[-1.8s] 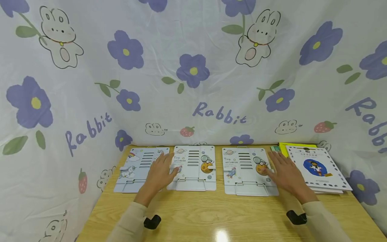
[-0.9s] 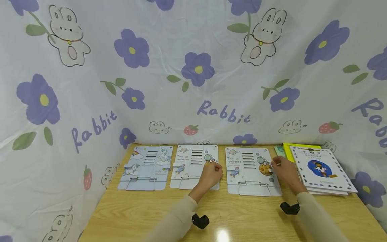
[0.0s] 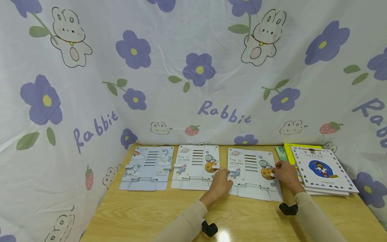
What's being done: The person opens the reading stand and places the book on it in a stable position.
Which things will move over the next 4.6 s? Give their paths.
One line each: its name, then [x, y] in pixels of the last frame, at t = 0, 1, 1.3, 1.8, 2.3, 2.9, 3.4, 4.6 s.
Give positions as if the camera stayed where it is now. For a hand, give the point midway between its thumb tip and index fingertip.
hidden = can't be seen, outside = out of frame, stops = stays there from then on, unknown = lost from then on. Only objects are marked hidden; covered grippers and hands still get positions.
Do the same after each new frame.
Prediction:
white astronaut reading stand: [252, 172] [249, 184] [247, 188] [246, 192] [240, 196] [231, 204] [228, 206] [224, 207]
left hand: [224, 175] [216, 182] [213, 182] [212, 181] [210, 180] [207, 170] [214, 166] [209, 169]
right hand: [267, 167] [268, 186] [266, 192] [263, 196] [255, 202] [236, 217] [231, 224] [263, 200]

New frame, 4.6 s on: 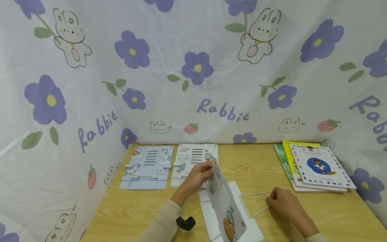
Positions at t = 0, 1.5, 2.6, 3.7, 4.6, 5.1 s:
white astronaut reading stand: [224, 204] [214, 205] [220, 206] [224, 207] [224, 206] [230, 204]
left hand: [209, 168] [205, 169] [213, 169] [216, 170] [211, 178] [213, 178]
right hand: [262, 198] [241, 206] [228, 218] [226, 215] [237, 214] [246, 207]

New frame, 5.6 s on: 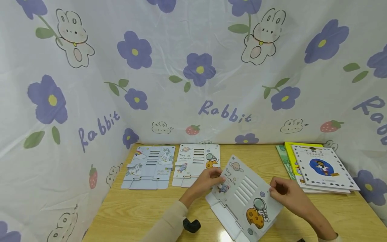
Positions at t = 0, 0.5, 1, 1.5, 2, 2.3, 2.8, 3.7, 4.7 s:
white astronaut reading stand: [242, 198] [249, 188] [250, 185] [251, 185] [250, 182] [251, 174] [251, 163] [251, 154] [251, 151]
left hand: [219, 176] [221, 175] [222, 175] [217, 176] [219, 174] [220, 170] [221, 162] [222, 154] [223, 150]
right hand: [261, 190] [266, 171] [273, 169] [273, 192] [273, 187] [272, 177] [270, 161] [268, 153] [268, 150]

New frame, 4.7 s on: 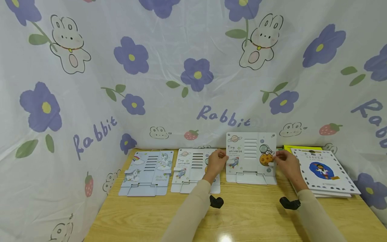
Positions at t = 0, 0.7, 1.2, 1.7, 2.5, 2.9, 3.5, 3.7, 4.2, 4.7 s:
white picture book with blue circle: [322, 171] [322, 171] [322, 171] [321, 171] [322, 172] [323, 171] [319, 160] [318, 156] [303, 149] [287, 144]
left hand: [222, 155] [225, 149] [253, 160] [270, 174] [283, 179] [281, 178] [278, 167] [278, 162] [274, 154] [261, 149]
right hand: [268, 154] [282, 156] [317, 161] [331, 173] [335, 176] [342, 173] [337, 160] [330, 155] [316, 147] [299, 141]

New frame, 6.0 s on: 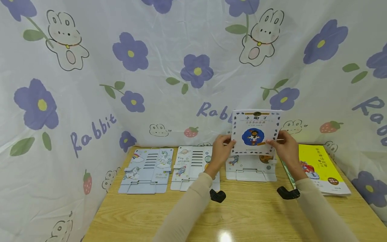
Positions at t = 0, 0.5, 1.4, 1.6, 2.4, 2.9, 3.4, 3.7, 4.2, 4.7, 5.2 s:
white picture book with blue circle: [253, 136] [252, 139] [253, 140] [252, 142] [250, 148] [250, 148] [249, 146] stops
left hand: [229, 139] [227, 140] [228, 140] [228, 142] [226, 148] [226, 148] [225, 146] [224, 145] [224, 145] [212, 142] [186, 146]
right hand: [263, 136] [262, 140] [263, 141] [262, 142] [261, 148] [261, 149] [261, 147] [261, 145] [262, 144] [251, 146] [224, 158]

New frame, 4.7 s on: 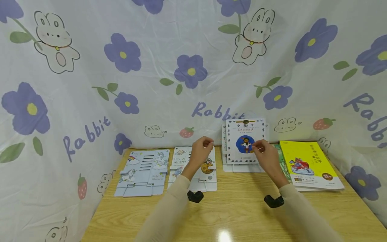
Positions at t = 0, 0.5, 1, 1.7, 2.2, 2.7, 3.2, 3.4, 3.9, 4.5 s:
white astronaut reading stand: [197, 171] [197, 171] [197, 171] [193, 167] [193, 167] [192, 163] [191, 164] [191, 164] [193, 167] [192, 170]
left hand: [208, 142] [182, 146] [170, 154] [171, 158] [169, 156] [167, 153] [168, 152] [168, 152] [170, 152] [173, 150]
right hand: [246, 145] [220, 157] [211, 163] [208, 163] [208, 162] [210, 159] [209, 160] [209, 161] [210, 168] [205, 176]

